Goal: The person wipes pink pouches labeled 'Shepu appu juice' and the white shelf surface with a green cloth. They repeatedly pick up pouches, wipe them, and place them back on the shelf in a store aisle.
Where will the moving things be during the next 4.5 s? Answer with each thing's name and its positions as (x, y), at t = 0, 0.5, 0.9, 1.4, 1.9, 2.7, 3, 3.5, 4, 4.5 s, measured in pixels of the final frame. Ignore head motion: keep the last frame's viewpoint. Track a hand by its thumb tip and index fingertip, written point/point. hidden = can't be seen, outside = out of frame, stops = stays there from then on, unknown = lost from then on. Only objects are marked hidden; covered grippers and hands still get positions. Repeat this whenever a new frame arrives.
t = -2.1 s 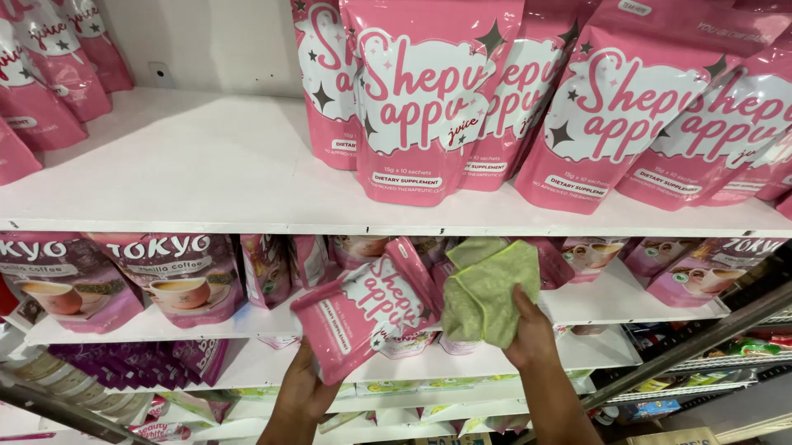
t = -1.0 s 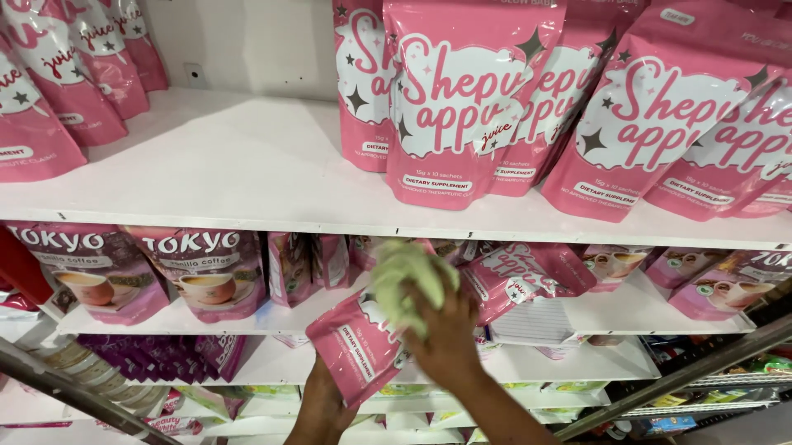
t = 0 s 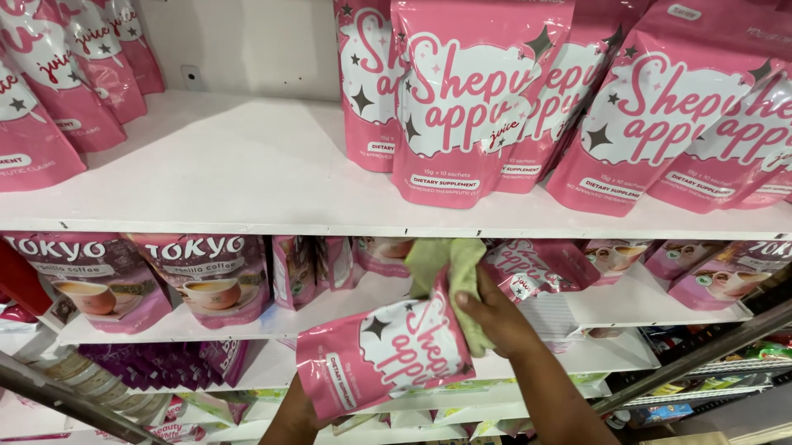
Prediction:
green cloth: (453, 278) (482, 321) (542, 289) (363, 350) (386, 324) (454, 337) (481, 307) (495, 278) (384, 344) (463, 286)
pink Shepu appu juice pouch: (386, 349) (388, 351) (399, 337) (402, 320) (388, 323) (414, 312) (426, 328) (412, 331) (412, 342) (407, 358)
left hand: (334, 356)/(356, 344) (343, 359)/(356, 352) (329, 364)/(349, 345) (347, 365)/(359, 344) (332, 344)/(359, 320) (397, 392)/(426, 347) (414, 425)/(442, 391) (387, 353)/(385, 319) (386, 377)/(389, 351) (391, 444)/(379, 334)
right hand: (459, 289)/(463, 258) (481, 352)/(474, 327) (559, 309)/(550, 291) (378, 397)/(366, 358) (400, 376)/(399, 336) (453, 326)/(430, 317) (460, 302)/(462, 288) (478, 290)/(496, 268) (385, 397)/(380, 360) (451, 304)/(461, 274)

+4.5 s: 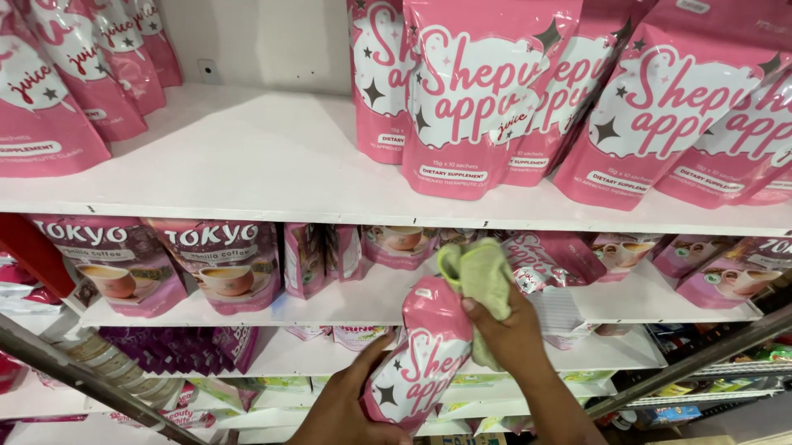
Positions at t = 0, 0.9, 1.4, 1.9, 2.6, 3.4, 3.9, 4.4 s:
green cloth: (480, 284) (452, 203) (325, 187) (329, 186) (355, 229) (544, 263) (583, 273) (547, 298)
pink Shepu appu juice pouch: (423, 356) (236, 76) (227, 20) (228, 3) (239, 21) stops
pink Shepu appu juice pouch: (551, 262) (551, 262) (551, 262) (551, 262) (551, 262) (533, 278) (545, 273) (579, 273)
left hand: (407, 442)/(394, 332) (239, 139)/(208, 104) (225, 69)/(214, 52) (227, 46)/(198, 27) (268, 98)/(226, 50) (480, 287)/(480, 301) (505, 287)/(508, 281) (512, 283)/(516, 270)
right hand: (467, 302)/(478, 272) (428, 240)/(457, 195) (320, 223)/(314, 171) (312, 220)/(309, 176) (361, 274)/(358, 257) (545, 288)/(548, 253) (578, 295)/(590, 267) (548, 327)/(557, 298)

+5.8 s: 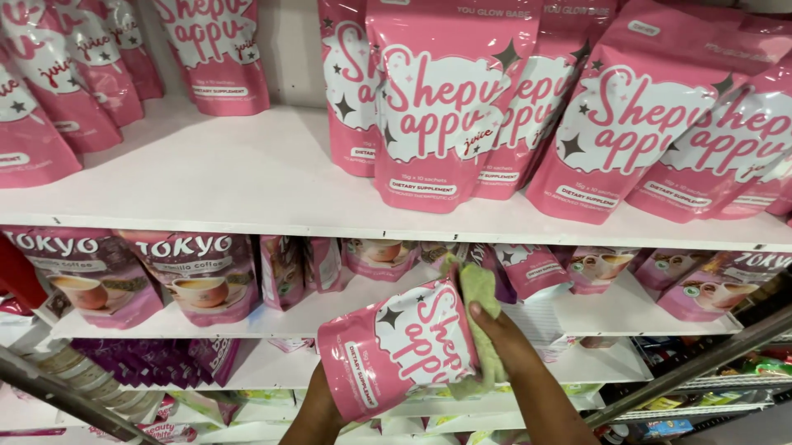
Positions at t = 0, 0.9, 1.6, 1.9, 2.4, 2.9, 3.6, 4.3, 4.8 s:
green cloth: (480, 321) (498, 297) (457, 280) (372, 375) (456, 318) (488, 314) (487, 303) (432, 290) (460, 278)
pink Shepu appu juice pouch: (398, 346) (409, 334) (404, 341) (411, 314) (413, 330) (437, 322) (400, 332) (395, 352) (374, 357)
left hand: (349, 347)/(366, 337) (392, 369)/(385, 323) (387, 372)/(391, 343) (382, 363)/(386, 334) (397, 381)/(396, 321) (411, 400)/(446, 360) (395, 353)/(381, 318) (368, 359)/(371, 339) (373, 397)/(349, 351)
right hand: (474, 305)/(470, 295) (492, 300)/(487, 293) (449, 293)/(460, 272) (368, 412)/(366, 387) (449, 331)/(433, 319) (445, 324)/(450, 302) (464, 333)/(470, 311) (434, 320)/(453, 281) (430, 318)/(437, 284)

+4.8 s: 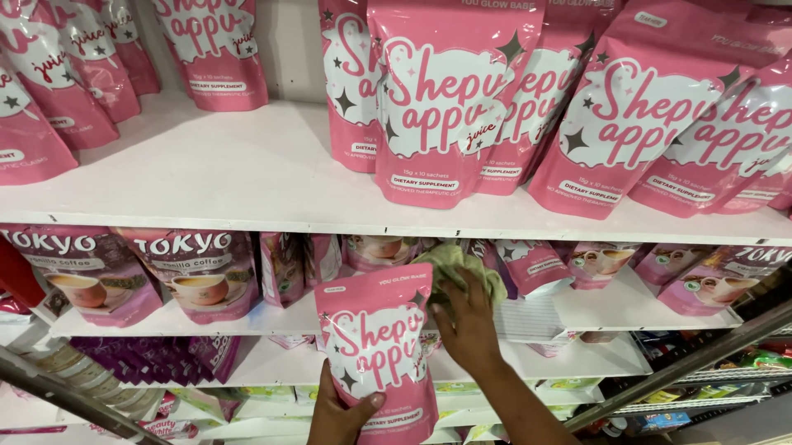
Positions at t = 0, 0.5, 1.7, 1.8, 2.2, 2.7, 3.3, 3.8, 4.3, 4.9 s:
pink Shepu appu juice pouch: (379, 352) (374, 294) (200, 43) (196, 37) (191, 30) (174, 31) stops
pink Shepu appu juice pouch: (533, 265) (533, 265) (533, 265) (533, 265) (533, 265) (533, 265) (533, 265) (548, 269) (549, 269) (561, 290)
left hand: (378, 392)/(353, 347) (362, 348)/(330, 283) (205, 117)/(101, 11) (203, 109)/(100, 7) (205, 100)/(99, 1) (262, 150)/(174, 73) (453, 295)/(444, 262) (524, 322)/(516, 283) (534, 322)/(525, 292) (512, 285)/(538, 289)
right hand: (435, 314)/(442, 280) (390, 356)/(432, 298) (218, 208)/(228, 134) (218, 209)/(226, 137) (220, 215)/(227, 142) (280, 225)/(274, 167) (461, 302)/(475, 264) (527, 296)/(569, 257) (531, 293)/(568, 260) (550, 326)/(589, 291)

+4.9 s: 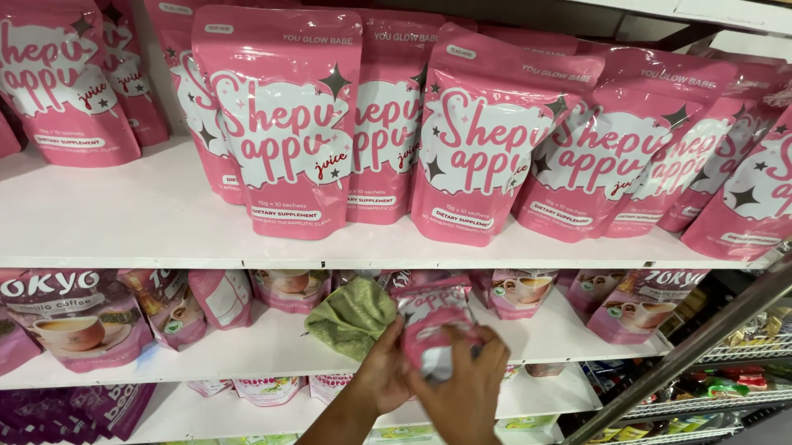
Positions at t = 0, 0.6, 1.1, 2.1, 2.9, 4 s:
green cloth: (351, 318) (376, 320) (355, 314) (225, 401) (243, 372) (230, 424)
pink Shepu appu juice pouch: (437, 324) (314, 350) (266, 364) (284, 349) (268, 355) (266, 352)
left hand: (397, 319)/(426, 323) (285, 357)/(304, 343) (235, 377)/(250, 355) (248, 398)/(251, 370) (237, 386)/(247, 355) (221, 355)/(247, 323)
right hand: (412, 363)/(447, 325) (380, 329)/(387, 295) (364, 322)/(352, 289) outside/(185, 402) (226, 377)/(252, 316) (241, 444)/(232, 410)

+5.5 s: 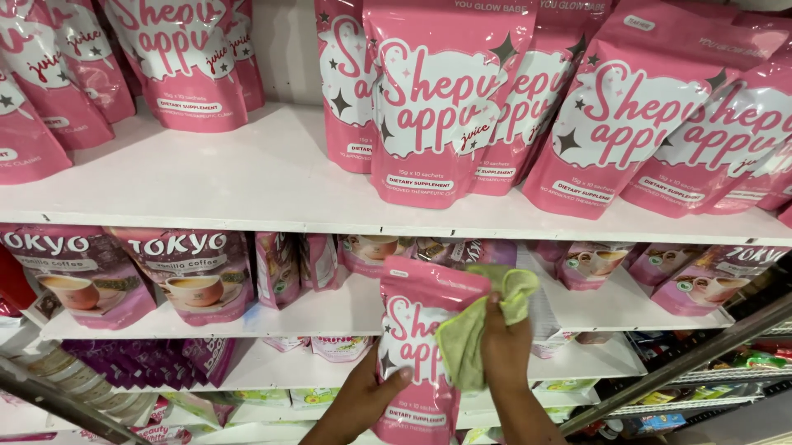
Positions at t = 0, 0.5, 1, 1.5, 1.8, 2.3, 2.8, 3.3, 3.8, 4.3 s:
green cloth: (485, 319) (396, 381) (429, 334) (419, 361) (376, 272) (292, 173) (280, 174) (271, 188) (332, 249) (490, 251)
pink Shepu appu juice pouch: (423, 349) (389, 326) (394, 353) (350, 304) (280, 169) (158, 56) (156, 39) (145, 33) (150, 43) (150, 43)
left hand: (412, 375)/(405, 333) (360, 343)/(363, 317) (374, 367)/(363, 329) (367, 398)/(302, 300) (318, 276)/(218, 200) (180, 130)/(91, 67) (185, 120)/(88, 71) (170, 121)/(83, 67) (241, 146)/(219, 114) (436, 174)/(374, 120)
right hand: (493, 296)/(490, 293) (381, 410)/(372, 368) (407, 354)/(449, 300) (382, 377)/(393, 333) (345, 289)/(353, 249) (314, 204)/(306, 131) (289, 209)/(291, 141) (289, 231)/(284, 156) (327, 285)/(327, 227) (485, 266)/(507, 222)

